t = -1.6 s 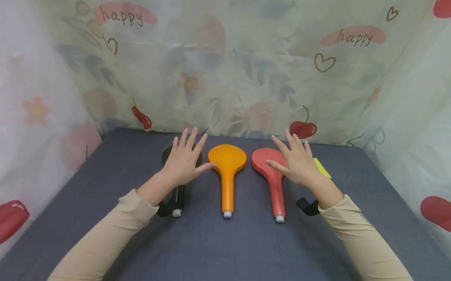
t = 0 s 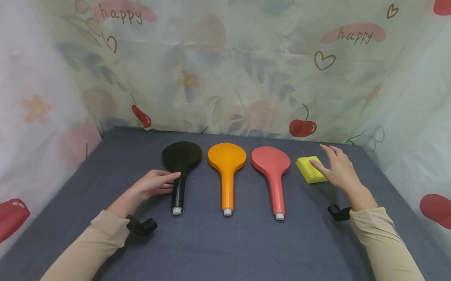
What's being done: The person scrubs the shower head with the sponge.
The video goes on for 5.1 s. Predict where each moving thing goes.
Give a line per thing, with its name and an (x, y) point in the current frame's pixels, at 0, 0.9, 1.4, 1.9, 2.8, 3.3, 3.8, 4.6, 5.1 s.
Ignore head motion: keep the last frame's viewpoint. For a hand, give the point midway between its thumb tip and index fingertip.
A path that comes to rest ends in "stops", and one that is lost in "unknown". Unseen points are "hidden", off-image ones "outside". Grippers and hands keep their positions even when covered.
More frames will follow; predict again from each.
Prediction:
black shower head: (181, 168) (191, 156) (206, 156) (217, 157) (226, 159) (227, 161) (228, 161) (230, 162) (233, 164)
yellow sponge: (311, 169) (311, 169) (309, 168) (309, 164) (257, 143) (243, 155) (239, 159) (255, 135) (249, 133)
left hand: (179, 173) (190, 171) (204, 175) (216, 178) (227, 183) (228, 183) (228, 183) (229, 186) (230, 187)
right hand: (313, 153) (309, 160) (304, 166) (306, 164) (256, 154) (243, 166) (241, 167) (256, 144) (251, 140)

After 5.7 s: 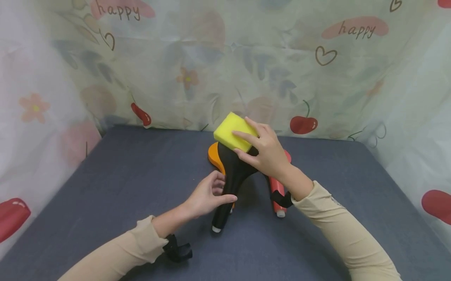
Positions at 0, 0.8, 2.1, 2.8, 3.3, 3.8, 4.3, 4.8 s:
yellow sponge: (236, 133) (227, 161) (263, 142) (260, 141) (264, 136) (265, 137) (268, 127) (266, 122)
left hand: (232, 187) (233, 180) (229, 181) (229, 178) (231, 179) (230, 177) (230, 180) (232, 184)
right hand: (237, 141) (228, 170) (263, 153) (261, 151) (266, 142) (268, 138) (273, 127) (273, 122)

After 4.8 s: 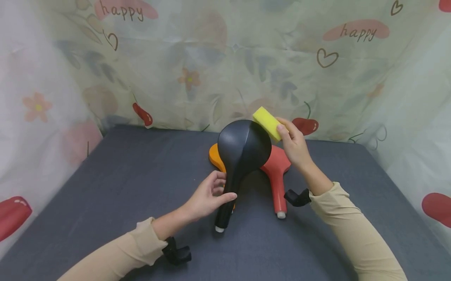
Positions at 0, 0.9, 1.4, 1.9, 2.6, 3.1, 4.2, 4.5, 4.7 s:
black shower head: (237, 162) (239, 163) (242, 165) (243, 166) (240, 170) (240, 171) (230, 161) stops
yellow sponge: (268, 123) (262, 118) (248, 119) (242, 124) (227, 153) (228, 157) (257, 144) (262, 144) (263, 145)
left hand: (233, 185) (232, 185) (234, 186) (234, 184) (233, 184) (233, 185) (227, 178) (227, 175) (229, 174)
right hand: (274, 124) (266, 115) (250, 118) (242, 126) (226, 163) (229, 166) (259, 154) (264, 154) (265, 154)

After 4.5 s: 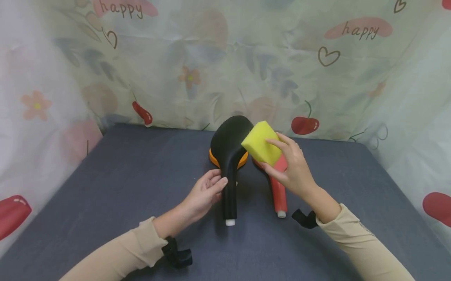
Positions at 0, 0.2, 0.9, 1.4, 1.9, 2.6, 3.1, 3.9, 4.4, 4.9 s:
black shower head: (230, 158) (231, 157) (233, 164) (238, 173) (239, 173) (243, 169) (242, 172) (240, 170) (239, 165) (238, 163)
yellow sponge: (262, 144) (264, 144) (254, 146) (245, 149) (239, 152) (247, 141) (236, 152) (243, 150) (256, 148) (266, 145)
left hand: (227, 175) (229, 173) (239, 185) (238, 185) (238, 186) (236, 187) (236, 185) (234, 185) (232, 183) (232, 180)
right hand: (265, 153) (265, 153) (258, 156) (250, 160) (241, 162) (247, 152) (238, 162) (245, 160) (257, 157) (265, 156)

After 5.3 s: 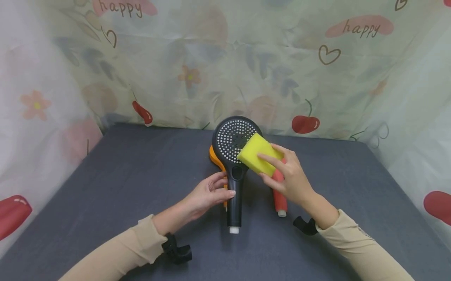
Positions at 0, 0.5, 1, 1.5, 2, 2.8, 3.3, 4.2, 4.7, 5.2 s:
black shower head: (236, 162) (234, 158) (231, 155) (229, 156) (231, 156) (227, 154) (224, 154) (222, 154) stops
yellow sponge: (259, 155) (253, 166) (247, 173) (246, 175) (240, 181) (236, 201) (241, 181) (241, 186) (242, 191) (242, 190)
left hand: (233, 179) (233, 177) (230, 173) (222, 161) (218, 153) (213, 148) (211, 149) stops
right hand: (260, 166) (253, 176) (249, 184) (249, 185) (243, 191) (239, 210) (244, 191) (245, 195) (246, 200) (248, 200)

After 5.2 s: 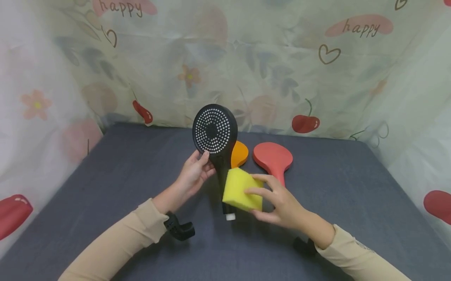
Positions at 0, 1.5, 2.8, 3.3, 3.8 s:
black shower head: (219, 151) (225, 158) (228, 155) (225, 159) (224, 158)
yellow sponge: (242, 190) (240, 186) (241, 178) (235, 205) (234, 211)
left hand: (210, 148) (223, 155) (223, 160) (219, 152) (216, 151)
right hand: (248, 199) (244, 197) (242, 189) (239, 212) (238, 216)

